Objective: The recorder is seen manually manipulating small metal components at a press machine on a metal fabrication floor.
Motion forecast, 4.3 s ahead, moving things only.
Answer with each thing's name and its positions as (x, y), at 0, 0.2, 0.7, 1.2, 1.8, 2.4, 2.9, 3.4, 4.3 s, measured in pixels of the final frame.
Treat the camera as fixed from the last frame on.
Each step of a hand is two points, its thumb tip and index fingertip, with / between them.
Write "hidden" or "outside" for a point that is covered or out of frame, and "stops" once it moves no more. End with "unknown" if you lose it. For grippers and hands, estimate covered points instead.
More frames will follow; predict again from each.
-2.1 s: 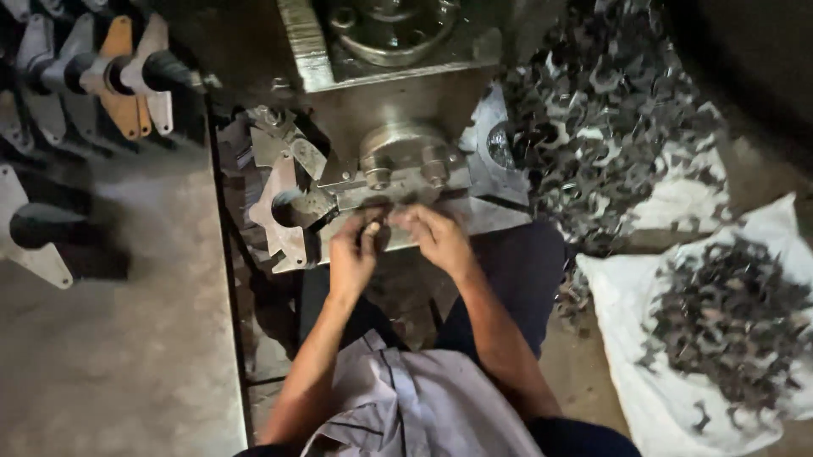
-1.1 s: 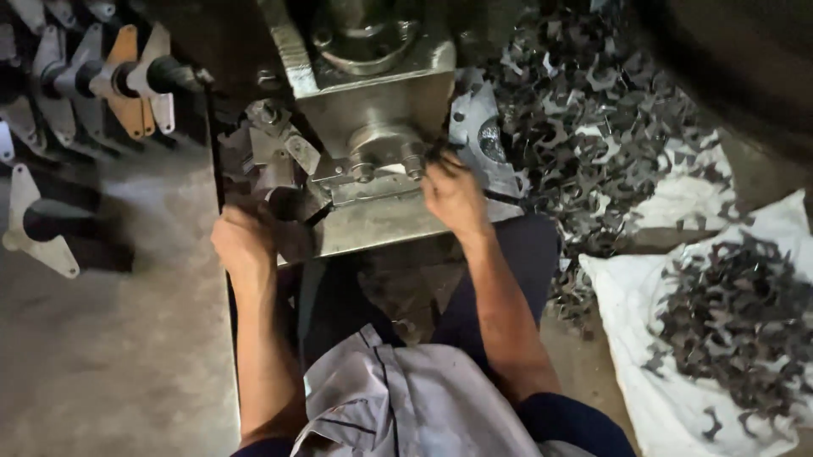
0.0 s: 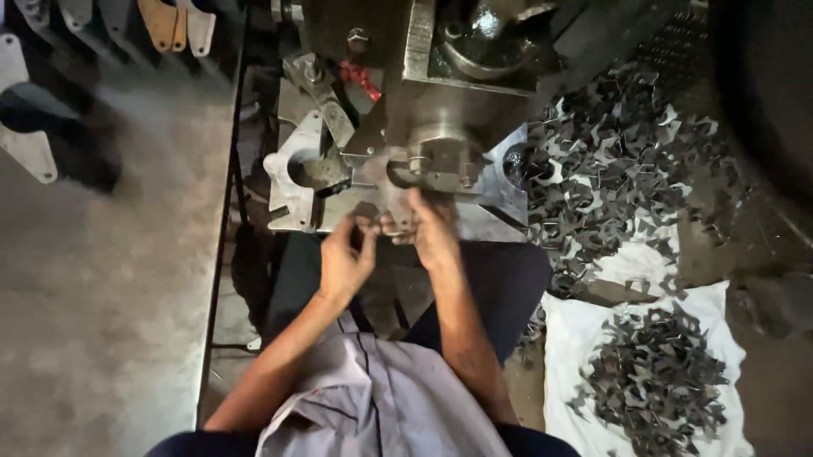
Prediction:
flat notched metal plate: (391, 188) (396, 180) (392, 199) (427, 199) (432, 181) (433, 182) hidden hidden hidden
flat notched metal plate: (287, 173) (287, 173) (287, 173) (287, 173) (287, 173) (288, 164) (275, 165) (349, 193) (370, 178)
left hand: (375, 228)/(365, 223) (387, 219)/(378, 192) (387, 190)/(397, 182) (388, 226)/(395, 226) (354, 208)/(358, 202) (287, 171)/(259, 181) (263, 169)/(249, 181) (340, 189)/(323, 203) (359, 213)/(351, 196)
right hand: (417, 199)/(401, 206) (444, 214)/(411, 220) (435, 233)/(423, 230) (415, 209)/(405, 206) (418, 204)/(408, 194) (434, 187)/(445, 176) (530, 199)/(503, 192) (391, 232)/(359, 243) (396, 187)/(377, 203)

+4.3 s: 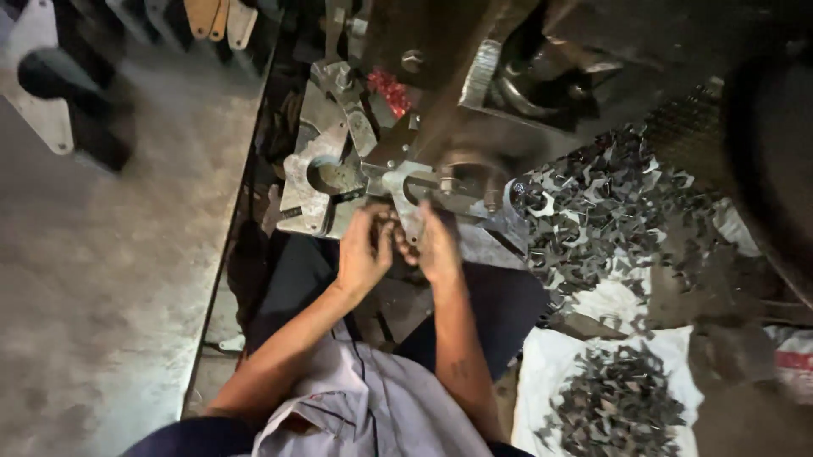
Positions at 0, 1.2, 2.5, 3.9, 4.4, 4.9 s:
flat notched metal plate: (401, 194) (472, 206) hidden hidden hidden hidden
flat notched metal plate: (305, 175) (305, 175) (403, 206) (441, 206) (442, 201) (520, 237)
flat notched metal plate: hidden hidden (320, 179) (320, 179) (325, 166) (319, 157)
left hand: (387, 228)/(383, 211) (363, 198)/(356, 170) (404, 179)/(396, 201) (397, 214)/(402, 202) (319, 171)/(294, 184) (294, 159)/(283, 176)
right hand: (427, 207)/(404, 220) (466, 236)/(453, 222) (414, 223)/(406, 235) (468, 231)/(455, 219) (458, 216)/(475, 197) (544, 234)/(545, 227)

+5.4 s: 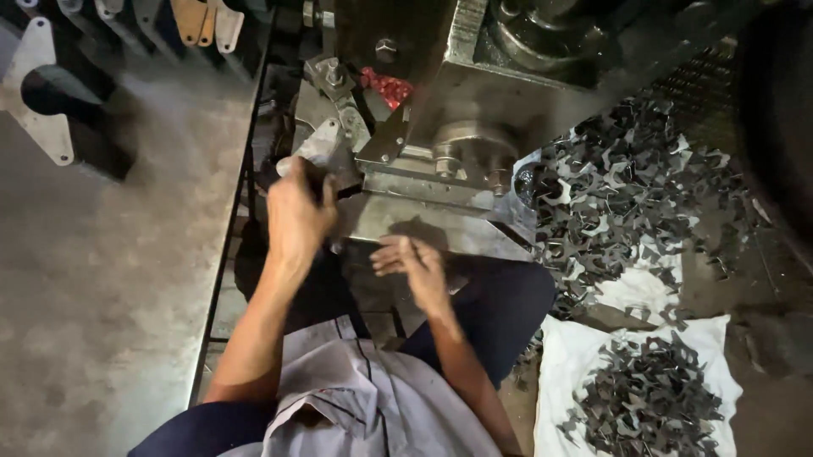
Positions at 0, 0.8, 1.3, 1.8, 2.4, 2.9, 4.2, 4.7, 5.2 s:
flat notched metal plate: (313, 157) (376, 186) (388, 185) (397, 182) (429, 189) (441, 178) hidden hidden hidden
flat notched metal plate: hidden (281, 170) (281, 170) (281, 170) (281, 170) (288, 178) (371, 183) (400, 194) (415, 191)
left hand: (327, 180)/(311, 175) (365, 219)/(361, 216) (377, 214)/(368, 185) (390, 194)/(402, 188) (281, 172)/(256, 155) (302, 166)/(283, 171) (361, 246)/(356, 245) (381, 210)/(383, 192) (375, 190)/(383, 184)
right hand: (407, 238)/(386, 241) (392, 197)/(384, 216) (429, 205)/(399, 214) (422, 224)/(413, 224) (425, 214)/(419, 198) (453, 190)/(458, 180) (387, 204)/(383, 209) (431, 207)/(416, 203) (415, 210)/(408, 210)

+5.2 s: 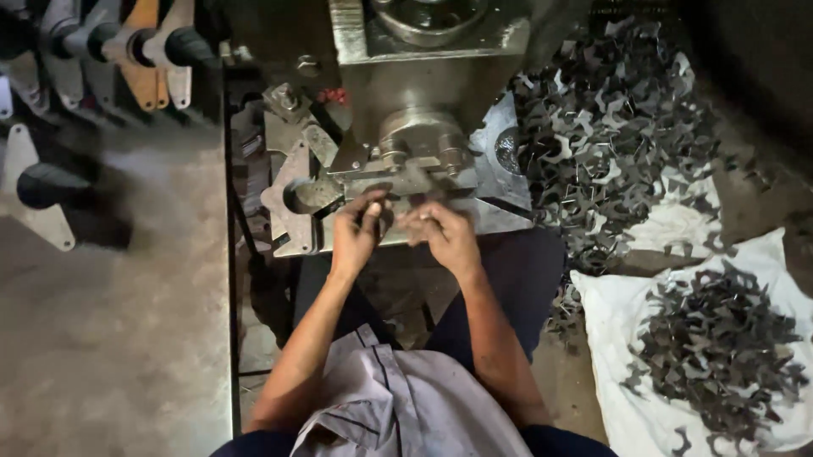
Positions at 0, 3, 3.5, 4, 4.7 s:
flat notched metal plate: (417, 197) hidden hidden hidden (465, 286)
left hand: (379, 205)/(385, 196) (459, 299)/(458, 289) (460, 307)/(461, 298) (438, 328)/(440, 317) (397, 327)/(396, 318)

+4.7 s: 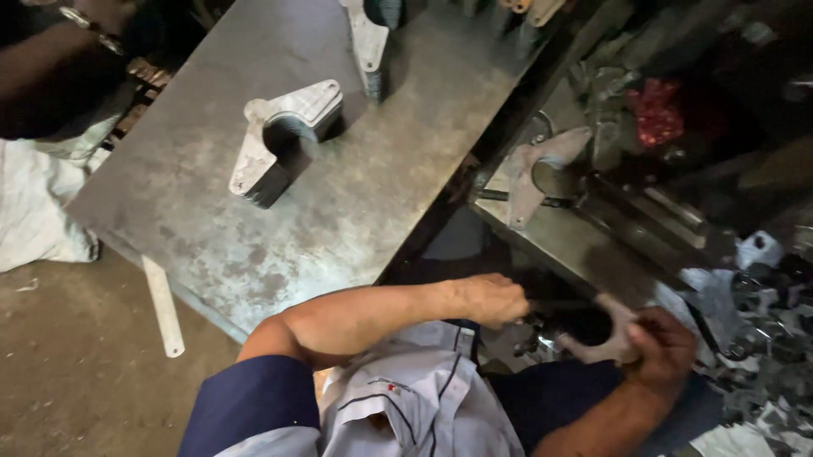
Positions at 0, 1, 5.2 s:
left hand: (513, 321)/(515, 312) (527, 316)/(524, 305) (503, 185)/(484, 162)
right hand: (640, 324)/(637, 320) (691, 294)/(686, 287) unknown

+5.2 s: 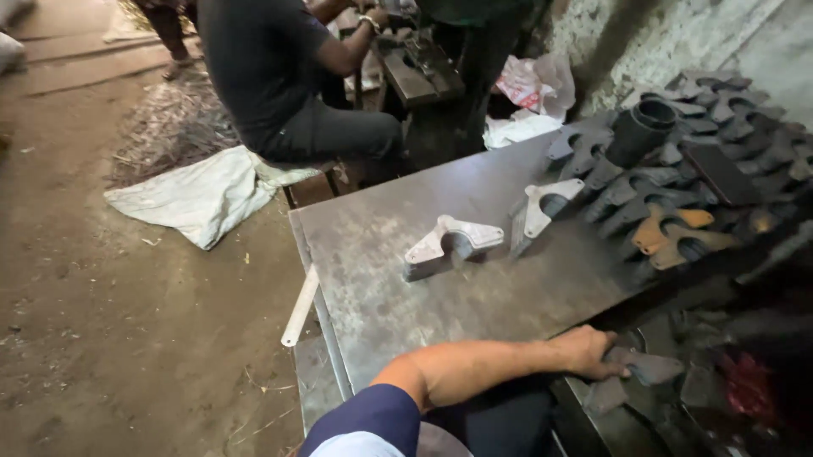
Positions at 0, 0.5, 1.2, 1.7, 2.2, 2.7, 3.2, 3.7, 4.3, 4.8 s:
black smartphone: (720, 174) (720, 174) (720, 174) (720, 174) (720, 174) (695, 145) (697, 142) (699, 138) (715, 140) (704, 135)
left hand: (628, 379)/(613, 350) (634, 383)/(628, 355) (636, 380)/(621, 353) (638, 388)/(627, 364) (640, 383)/(635, 355) (654, 374)/(636, 348) (652, 373)/(634, 352) (645, 373)/(629, 348) (642, 371)/(627, 349) (640, 364)/(624, 342)

